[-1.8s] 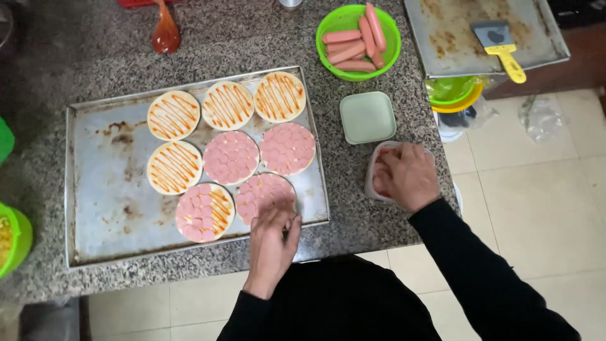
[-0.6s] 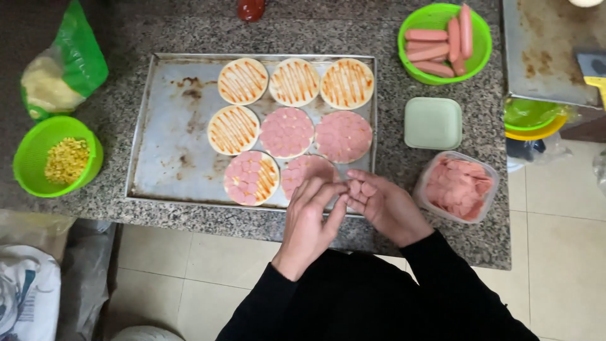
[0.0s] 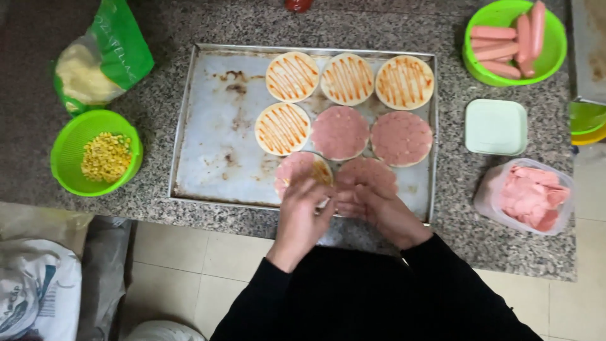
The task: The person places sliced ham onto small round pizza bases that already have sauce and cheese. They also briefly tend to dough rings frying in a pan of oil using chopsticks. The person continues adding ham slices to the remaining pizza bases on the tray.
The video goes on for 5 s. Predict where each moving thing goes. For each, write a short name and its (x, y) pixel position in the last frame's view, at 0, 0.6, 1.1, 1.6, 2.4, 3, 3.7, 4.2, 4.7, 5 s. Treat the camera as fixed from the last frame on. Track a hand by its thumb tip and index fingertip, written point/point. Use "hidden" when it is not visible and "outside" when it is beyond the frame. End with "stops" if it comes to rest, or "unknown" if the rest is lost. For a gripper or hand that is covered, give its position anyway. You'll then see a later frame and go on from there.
handful of pink ham slices: (348, 198) (337, 186) (330, 183) (336, 184) (341, 182) (349, 173) (339, 179) stops
left hand: (339, 199)/(338, 195) (287, 183)/(283, 187) (299, 176)/(297, 168) (330, 180)/(329, 175) (335, 177)/(333, 176) (315, 159)/(312, 161) (327, 165)/(323, 166) (317, 162)/(318, 158) (323, 166)/(318, 169) (322, 166)/(316, 169)
right hand: (353, 184)/(348, 198) (337, 182)/(331, 181) (329, 176)/(324, 181) (338, 170)/(328, 178) (341, 165)/(334, 178) (346, 169)/(343, 168) (335, 177)/(333, 179) (336, 173)/(337, 172) stops

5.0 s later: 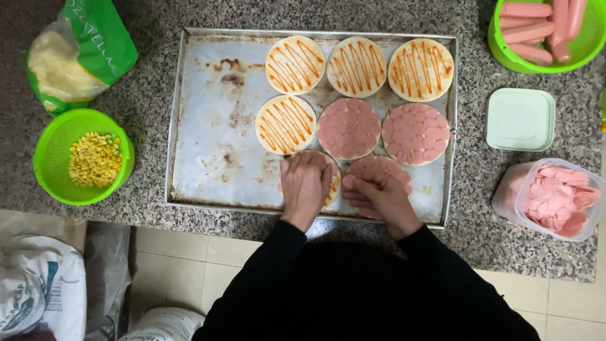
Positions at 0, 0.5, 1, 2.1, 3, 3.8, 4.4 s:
left hand: (332, 168)/(325, 172) (345, 183)/(352, 174) (343, 184)/(339, 185) (339, 180)/(333, 178) (335, 190)/(328, 193) (346, 186)/(333, 195) (439, 215)/(424, 225)
right hand: (352, 182)/(349, 182) (353, 181)/(348, 183) (350, 180)/(344, 183) (361, 172)/(352, 176) (361, 174)/(353, 184) (418, 181)/(409, 181) (552, 197)/(545, 179)

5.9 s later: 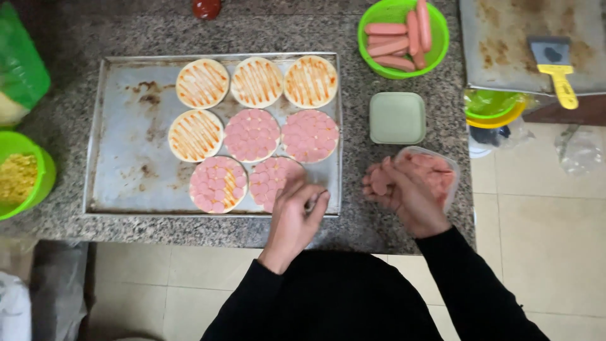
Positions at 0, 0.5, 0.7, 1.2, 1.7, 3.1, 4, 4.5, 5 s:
handful of pink ham slices: (381, 180) (289, 206) (272, 206) (259, 201) (257, 206) (245, 201) (247, 196) (246, 196) (240, 197)
left hand: (328, 195)/(326, 196) (279, 193)/(277, 189) (247, 193)/(244, 192) (212, 198)/(215, 202) (224, 197)/(220, 197) (225, 192)/(226, 190) (223, 169)/(220, 171) (222, 170)/(222, 171) (229, 186)/(230, 178)
right hand: (384, 158)/(373, 179) (282, 189)/(275, 198) (266, 192)/(262, 199) (256, 191)/(256, 202) (252, 192)/(252, 196) (236, 193)/(239, 198) (243, 187)/(244, 192) (241, 187)/(244, 194) (233, 184)/(236, 193)

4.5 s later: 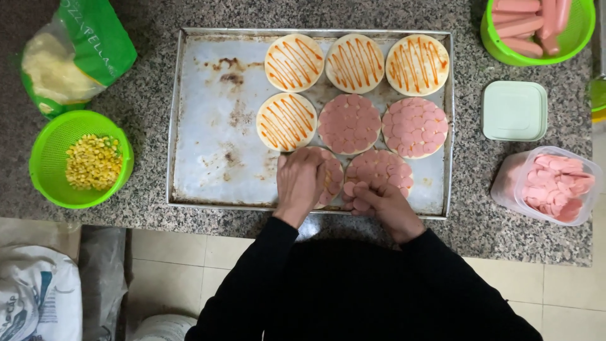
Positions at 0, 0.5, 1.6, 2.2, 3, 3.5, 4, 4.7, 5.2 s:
handful of pink ham slices: (357, 196) (355, 197) (357, 199) (357, 199) (352, 204) (357, 204) (356, 203) (371, 227) (343, 203)
left hand: (327, 165)/(324, 165) (346, 185)/(343, 176) (325, 179)/(320, 177) (325, 174)/(319, 175) (337, 192)/(329, 193) (327, 186)/(322, 188) (317, 176)/(312, 175) (357, 224)/(354, 217) (333, 196)/(330, 196)
right hand: (352, 186)/(353, 192) (348, 183)/(348, 192) (351, 186)/(348, 191) (353, 188)/(348, 190) (344, 192)/(339, 196) (353, 187)/(347, 193) (351, 190)/(347, 194) (365, 214)/(358, 217) (333, 199)/(329, 192)

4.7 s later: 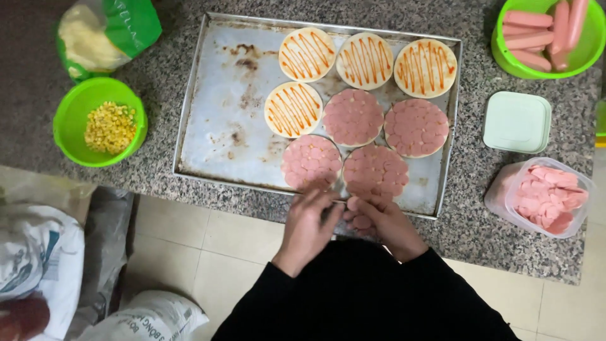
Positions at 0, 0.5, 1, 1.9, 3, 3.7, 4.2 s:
handful of pink ham slices: (359, 214) (335, 189) (308, 131) (322, 111) (320, 111) (316, 110) (314, 109)
small round pink ham slice: hidden hidden (296, 114) (294, 78) (291, 72) stops
left hand: (344, 206)/(341, 200) (324, 177)/(321, 177) (296, 114)/(292, 107) (293, 81)/(288, 84) (313, 103)/(314, 92) (306, 98)/(306, 101) (302, 97)/(302, 95)
right hand: (354, 200)/(347, 204) (325, 183)/(323, 178) (302, 118)/(301, 121) (317, 108)/(323, 99) (326, 102)/(326, 95) (314, 104)/(313, 96) (311, 99)/(309, 99)

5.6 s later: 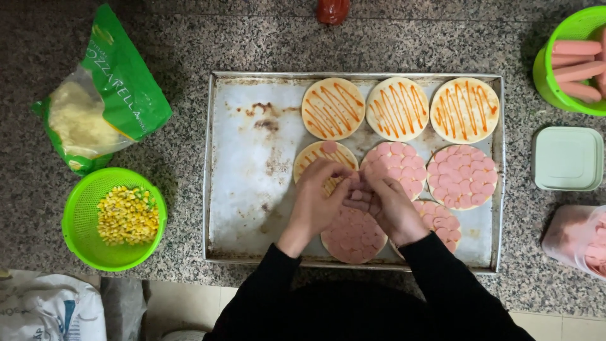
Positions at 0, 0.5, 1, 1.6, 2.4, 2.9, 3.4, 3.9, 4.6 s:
small round pink ham slice: (353, 179) hidden hidden (324, 156) stops
left hand: (351, 184)/(351, 176) (351, 183)/(349, 180) (330, 173)/(328, 174) (328, 159)/(322, 159) (351, 184)/(350, 176) (323, 172)/(320, 173) (327, 172)/(319, 179) (329, 170)/(318, 179) (313, 186)/(312, 186)
right hand: (367, 168)/(354, 179) (356, 169)/(350, 180) (372, 161)/(363, 173) (372, 167)/(364, 182) (351, 182)/(345, 183) (365, 176)/(357, 183) (362, 181)/(355, 189) (357, 183)/(352, 189) (357, 201)/(353, 183)

